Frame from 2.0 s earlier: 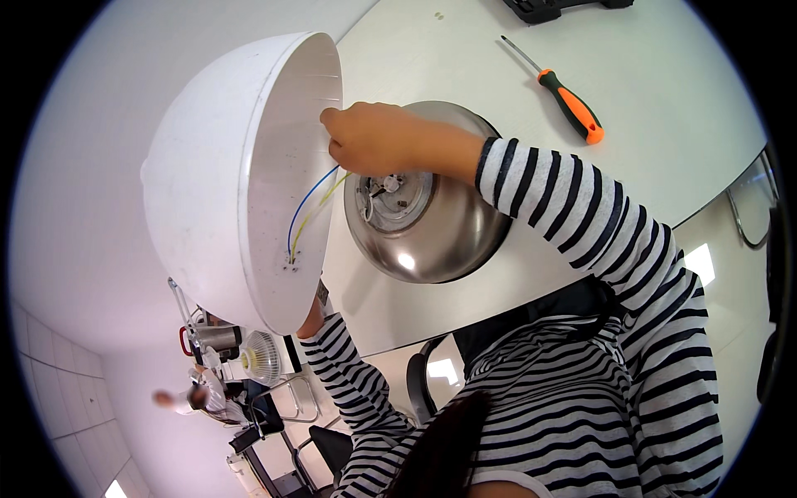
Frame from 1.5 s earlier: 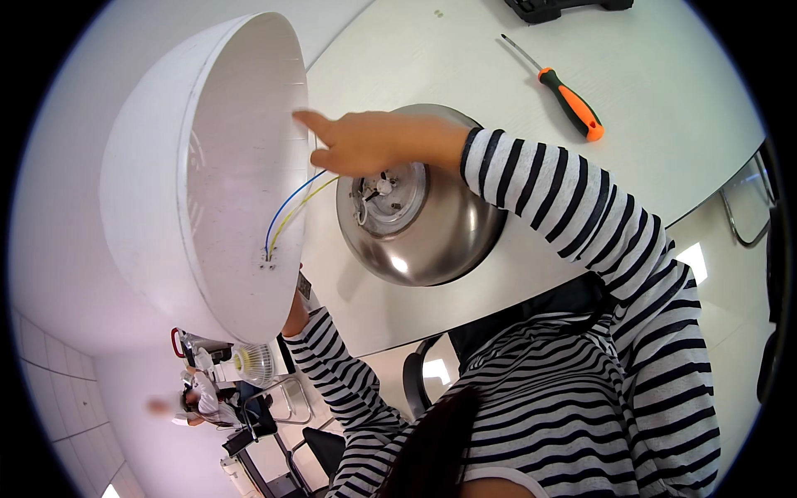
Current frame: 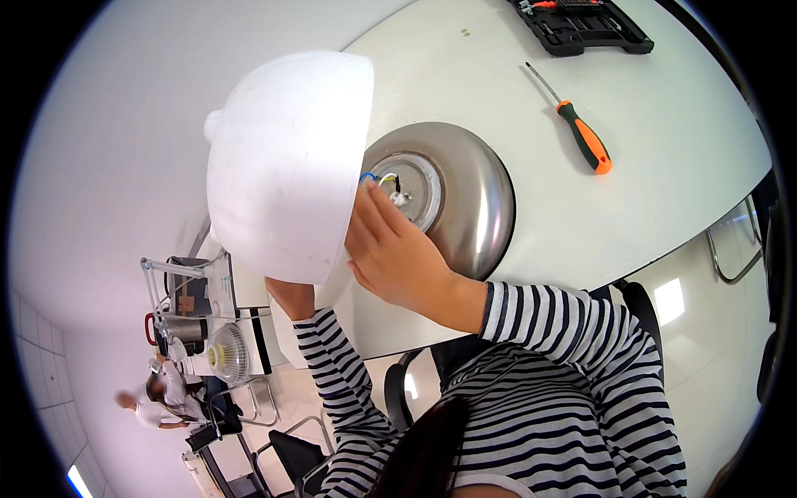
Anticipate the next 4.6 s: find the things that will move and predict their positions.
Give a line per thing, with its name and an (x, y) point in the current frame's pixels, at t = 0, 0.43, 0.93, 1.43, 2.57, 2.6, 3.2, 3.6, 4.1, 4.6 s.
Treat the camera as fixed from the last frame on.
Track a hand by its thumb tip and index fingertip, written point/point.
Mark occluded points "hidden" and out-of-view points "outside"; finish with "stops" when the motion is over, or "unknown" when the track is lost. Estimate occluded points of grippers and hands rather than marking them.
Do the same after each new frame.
white plastic pan housing with handle: (286, 168) (297, 168) (333, 172) (381, 182) (425, 209) (424, 207) (404, 213) (398, 210) (407, 211) (406, 208)
left hand: (304, 243)/(285, 232) (302, 247)/(288, 238) (316, 248)/(297, 240) (323, 255)/(299, 243) (369, 294)/(332, 256) (371, 297)/(329, 255) (360, 275)/(325, 257) (349, 277)/(320, 259) (384, 303)/(324, 242) (389, 460)/(330, 382)
right hand: (365, 246)/(362, 220) (361, 242)/(359, 212) (353, 265)/(351, 233) (369, 302)/(367, 263) (457, 208)/(437, 148) (457, 204)/(441, 138) (468, 241)/(480, 136) (470, 217)/(477, 140) (463, 222)/(459, 132) (486, 227)/(476, 163)

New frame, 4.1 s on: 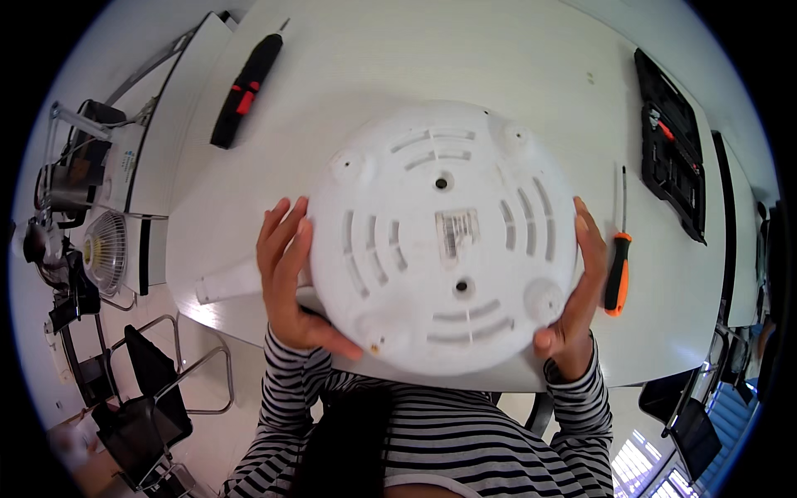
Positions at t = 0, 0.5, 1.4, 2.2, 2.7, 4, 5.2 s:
orange and dark green screwdriver: (621, 244) (621, 244) (621, 244) (621, 244) (621, 244) (710, 160) (696, 155)
left hand: (367, 358)/(303, 217) outside (405, 445)/(408, 421) (388, 403)/(382, 348) (365, 372)/(323, 315) unknown
right hand: (527, 333)/(578, 217) (549, 360)/(584, 287) (554, 370)/(575, 307) (546, 359)/(547, 307) (600, 296)/(638, 255) (745, 137)/(736, 145) (726, 125)/(718, 134)

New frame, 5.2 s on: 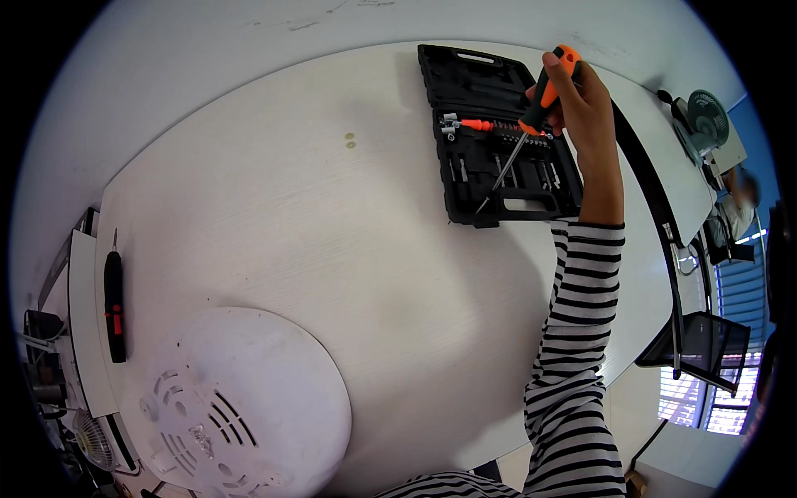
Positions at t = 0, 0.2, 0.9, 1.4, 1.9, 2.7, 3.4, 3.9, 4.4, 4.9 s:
orange and dark green screwdriver: (530, 126) (529, 126) (524, 129) (520, 127) (527, 136) (514, 133) (523, 135) (551, 131) (648, 191) (542, 391)
small silver screw: hidden hidden (478, 209) (477, 206) (484, 210) (480, 204) (483, 206) (483, 202) (486, 293) (400, 439)
right hand: (545, 55)/(546, 74) (546, 54)/(545, 74) (546, 49)/(536, 63) (549, 54)/(535, 55) (552, 58)/(537, 59) (538, 63)/(526, 52) (545, 66)/(533, 53) (606, 65)/(577, 51) (747, 179)/(689, 94) (703, 388)/(650, 264)

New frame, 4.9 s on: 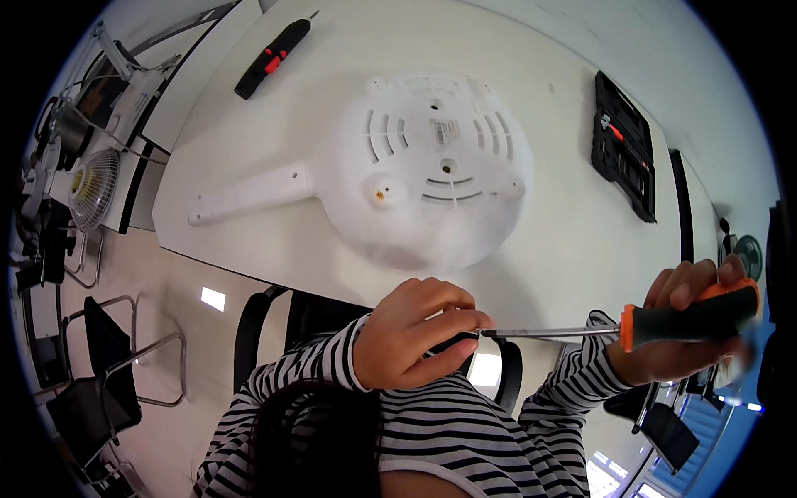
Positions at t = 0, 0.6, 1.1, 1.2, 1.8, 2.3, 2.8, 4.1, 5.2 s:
orange and dark green screwdriver: (629, 327) (601, 342) (617, 320) (653, 309) (633, 150) (601, 95) (590, 100) (643, 132) (623, 116)
small silver screw: (476, 332) (464, 339) (473, 312) (493, 305) (465, 178) (455, 157) (460, 163) hidden hidden
left hand: (466, 343)/(484, 320) (454, 341)/(469, 335) (449, 333)/(466, 299) (423, 331)/(436, 302) (373, 279)/(363, 273) (379, 274)/(365, 273) (381, 275)/(363, 274) (393, 266)/(375, 262) (390, 268)/(370, 271)
right hand: (731, 366)/(721, 262) (700, 401)/(705, 279) (710, 376)/(716, 265) (751, 344)/(744, 250) unknown

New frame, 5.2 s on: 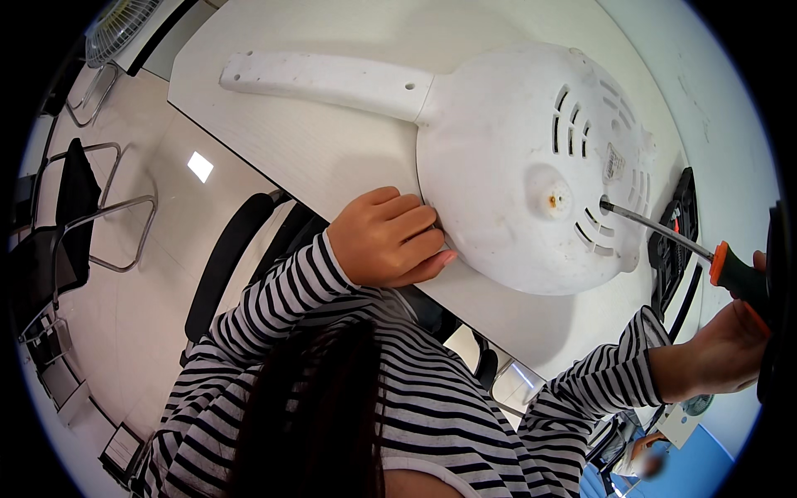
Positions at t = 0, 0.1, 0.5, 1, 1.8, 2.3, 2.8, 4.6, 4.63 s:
orange and dark green screwdriver: (717, 265) (717, 263) (714, 283) (715, 296) (685, 382) (691, 367) (709, 341) (677, 261) (678, 260)
small silver screw: hidden hidden hidden (615, 208) (595, 300) (601, 298) (624, 220) hidden hidden
left hand: (442, 249)/(421, 242) (444, 249)/(423, 241) (461, 248)/(441, 241) (469, 246)/(453, 234) (575, 293)/(597, 278) (576, 287)/(612, 274) (490, 206)/(520, 133) (399, 225)/(427, 201) (398, 226)/(426, 203)

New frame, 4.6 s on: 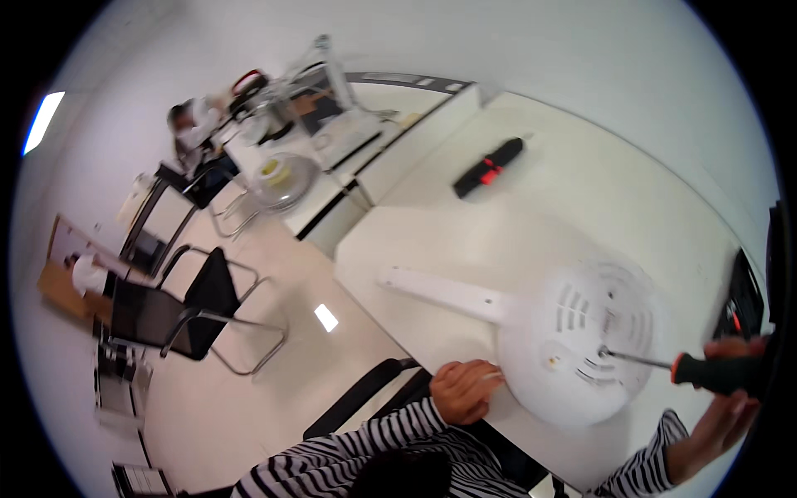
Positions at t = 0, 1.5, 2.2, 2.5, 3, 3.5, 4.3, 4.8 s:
orange and dark green screwdriver: (681, 369) (689, 380) (673, 385) (695, 382) (729, 384) (722, 396) (731, 362) (734, 362)
small silver screw: hidden hidden (578, 354) (583, 362) (591, 364) (586, 364) (582, 355) (581, 355)
right hand: (734, 396)/(751, 336) (708, 365)/(727, 331) unknown

